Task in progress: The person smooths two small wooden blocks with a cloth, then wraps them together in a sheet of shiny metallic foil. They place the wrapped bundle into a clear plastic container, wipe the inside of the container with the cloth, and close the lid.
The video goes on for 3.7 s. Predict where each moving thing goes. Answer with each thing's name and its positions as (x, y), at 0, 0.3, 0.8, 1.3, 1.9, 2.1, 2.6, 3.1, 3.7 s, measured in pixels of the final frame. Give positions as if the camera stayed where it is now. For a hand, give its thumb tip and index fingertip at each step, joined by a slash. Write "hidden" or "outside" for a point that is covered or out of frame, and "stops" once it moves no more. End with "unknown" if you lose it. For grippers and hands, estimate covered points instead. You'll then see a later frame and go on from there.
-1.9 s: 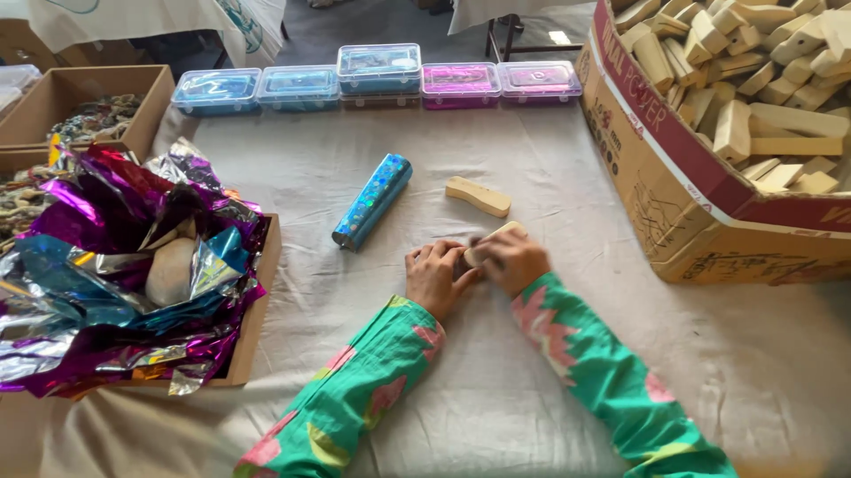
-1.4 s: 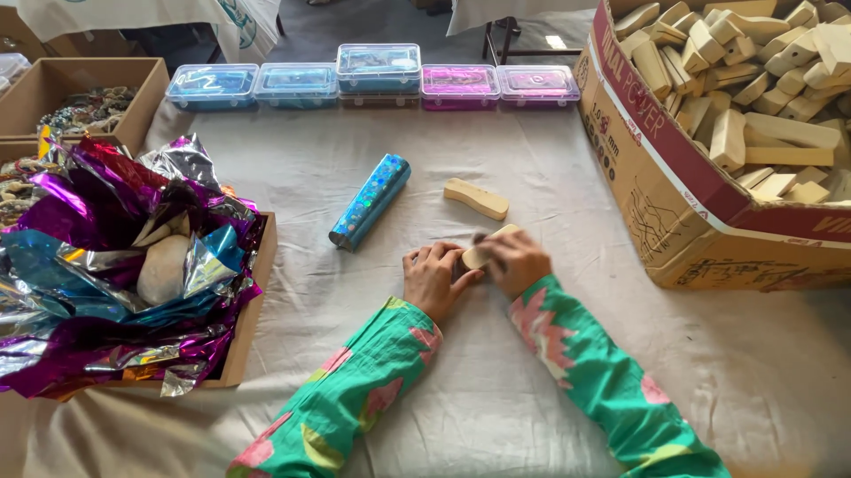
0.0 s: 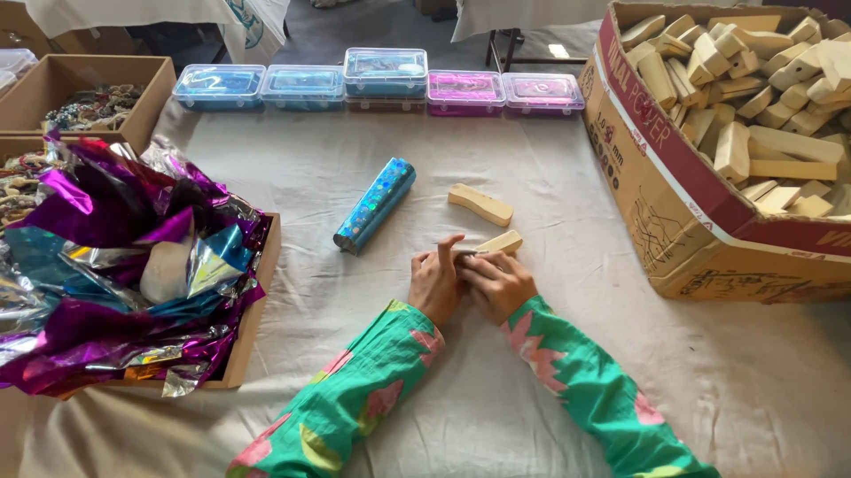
small pale wooden block: (493, 247) (482, 251) (481, 252) (478, 255) (492, 245) (479, 255) (480, 252) (478, 253) (484, 249)
small folded grey cloth: (464, 256) (506, 231) (501, 231) (494, 239) (470, 248) (495, 232) (500, 226) (496, 228) (479, 248)
right hand: (474, 284)/(461, 269) (512, 258)/(502, 237) (512, 258)/(500, 240) (504, 264)/(491, 244) (483, 273)/(467, 256) (510, 257)/(495, 239) (513, 253)/(500, 235) (507, 252)/(496, 235) (494, 271)/(476, 253)

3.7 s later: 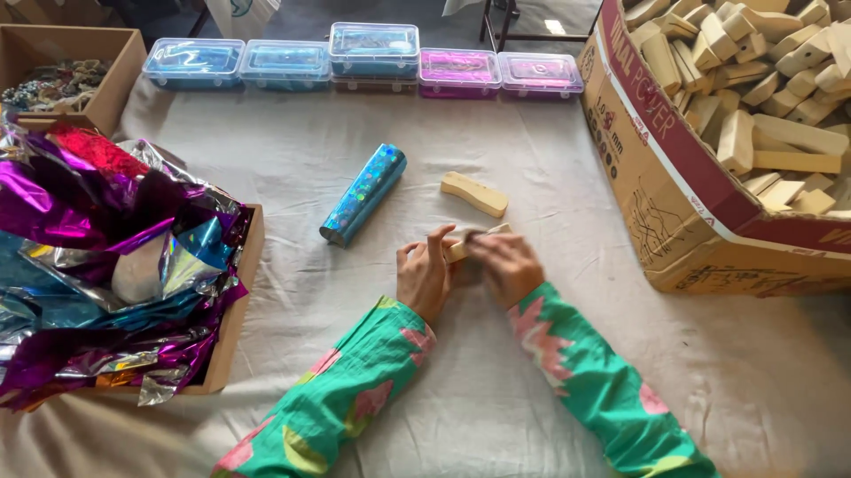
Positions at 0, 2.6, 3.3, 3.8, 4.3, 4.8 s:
small folded grey cloth: (473, 240) (498, 236) (457, 253) (486, 230) (488, 234) (495, 229)
right hand: (489, 264)/(471, 246) (505, 258)/(497, 244) (482, 268)/(466, 251) (495, 255)/(483, 237) (499, 258)/(485, 239) (503, 255)/(489, 237)

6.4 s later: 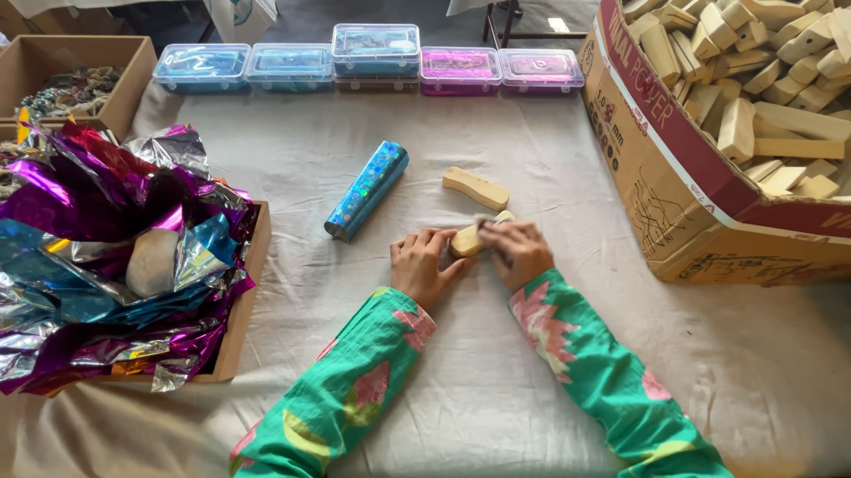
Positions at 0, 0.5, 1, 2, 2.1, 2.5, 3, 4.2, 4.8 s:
small pale wooden block: (479, 235) (476, 243) (481, 244) (489, 239) (488, 239) (489, 238) (484, 243) (482, 247) (496, 239)
small folded grey cloth: (485, 227) (493, 220) (477, 237) (458, 254) (467, 246) (465, 246) (475, 241) (480, 232) (463, 246)
right hand: (495, 250)/(481, 232) (500, 243)/(489, 228) (493, 259)/(480, 242) (477, 273)/(460, 259) (483, 267)/(467, 252) (481, 265)/(467, 249) (489, 262)/(473, 248) (496, 260)/(480, 240) (480, 271)/(464, 251)

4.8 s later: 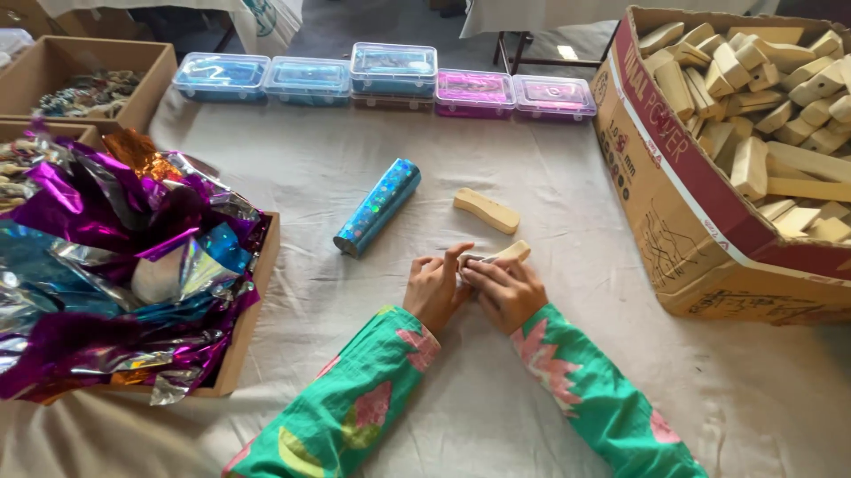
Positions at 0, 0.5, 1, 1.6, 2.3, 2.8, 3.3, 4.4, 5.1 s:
small pale wooden block: (503, 256) (498, 257) (501, 260) (483, 263) (495, 259) (487, 260) (482, 270) (498, 251) (470, 244)
small folded grey cloth: (469, 262) (475, 257) (478, 267) (491, 241) (480, 256) (494, 247) (487, 251) (465, 260) (514, 187)
left hand: (474, 281)/(467, 241) (473, 272)/(464, 258) (471, 287)/(470, 260) (472, 272)/(465, 259) (474, 289)/(464, 262) (469, 285)/(467, 243) (473, 273)/(460, 263) (464, 280)/(461, 249) (452, 267)/(447, 242)
right hand: (486, 287)/(470, 267) (488, 281)/(474, 262) (489, 287)/(478, 271) (502, 271)/(488, 247) (492, 279)/(480, 262) (502, 274)/(492, 253) (491, 272)/(486, 252) (482, 282)/(467, 260) (519, 215)/(510, 192)

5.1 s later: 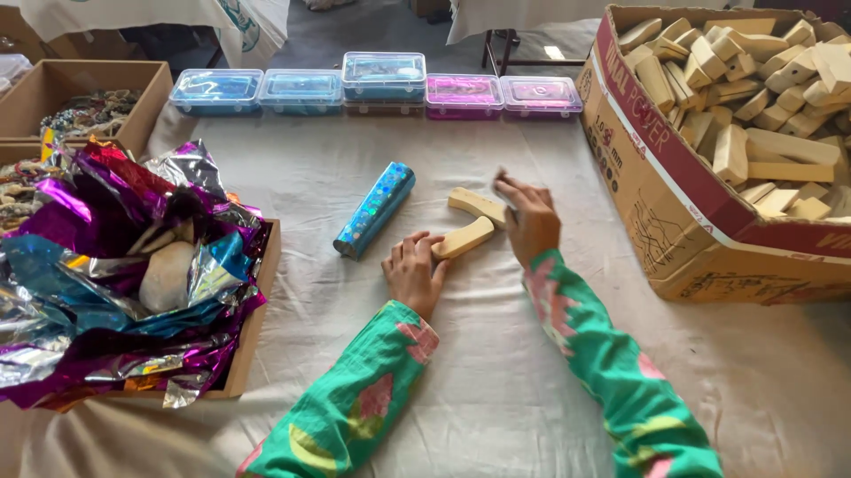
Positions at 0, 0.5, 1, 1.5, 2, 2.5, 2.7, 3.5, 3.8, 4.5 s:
small pale wooden block: (463, 239) (456, 232) (438, 225) (443, 220) stops
small curved wooden block: (480, 207) (490, 213) (485, 229) (488, 248) (488, 247) (488, 248) (476, 254) (477, 252) (489, 246) (478, 251)
small folded grey cloth: (503, 179) (512, 214) (528, 235) (459, 254) (457, 252) (455, 257) (497, 236) (482, 237) (456, 253) (497, 225)
left hand: (448, 263)/(441, 238) (461, 267)/(459, 251) (460, 261)/(434, 223) (458, 276)/(456, 237) (455, 276)/(453, 232) (456, 276)/(454, 237) stops
right hand: (509, 207)/(499, 185) (499, 219)/(506, 204) (519, 248)/(517, 225) (483, 284)/(463, 258) (467, 286)/(457, 259) (482, 275)/(465, 257) (500, 268)/(488, 241) (487, 265)/(468, 248) (479, 274)/(458, 255) (501, 253)/(485, 235)

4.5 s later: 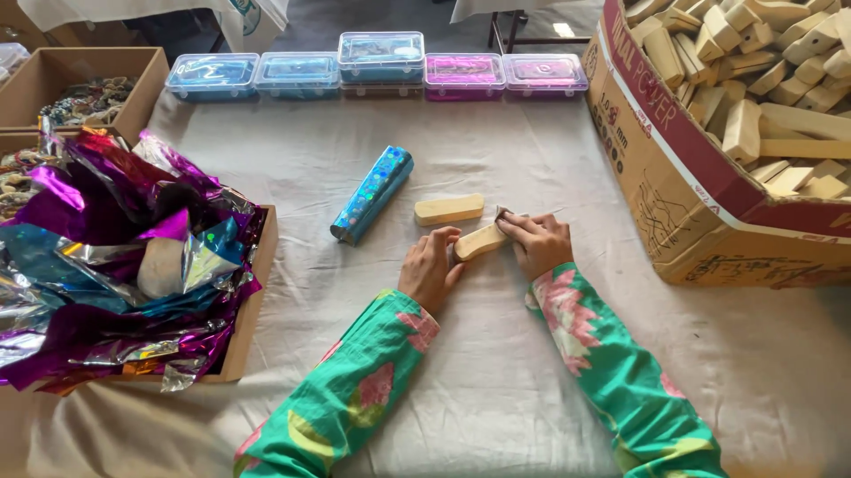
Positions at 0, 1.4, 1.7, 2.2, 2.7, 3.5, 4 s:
small folded grey cloth: (504, 215) (507, 218) (471, 229) (460, 242) (460, 242) (506, 215) (495, 226)
right hand: (507, 243)/(491, 225) (517, 243)/(503, 225) (494, 255)/(476, 236) (483, 263)/(462, 245) (483, 262)/(465, 245) (514, 242)/(499, 221) (499, 255)/(483, 236)

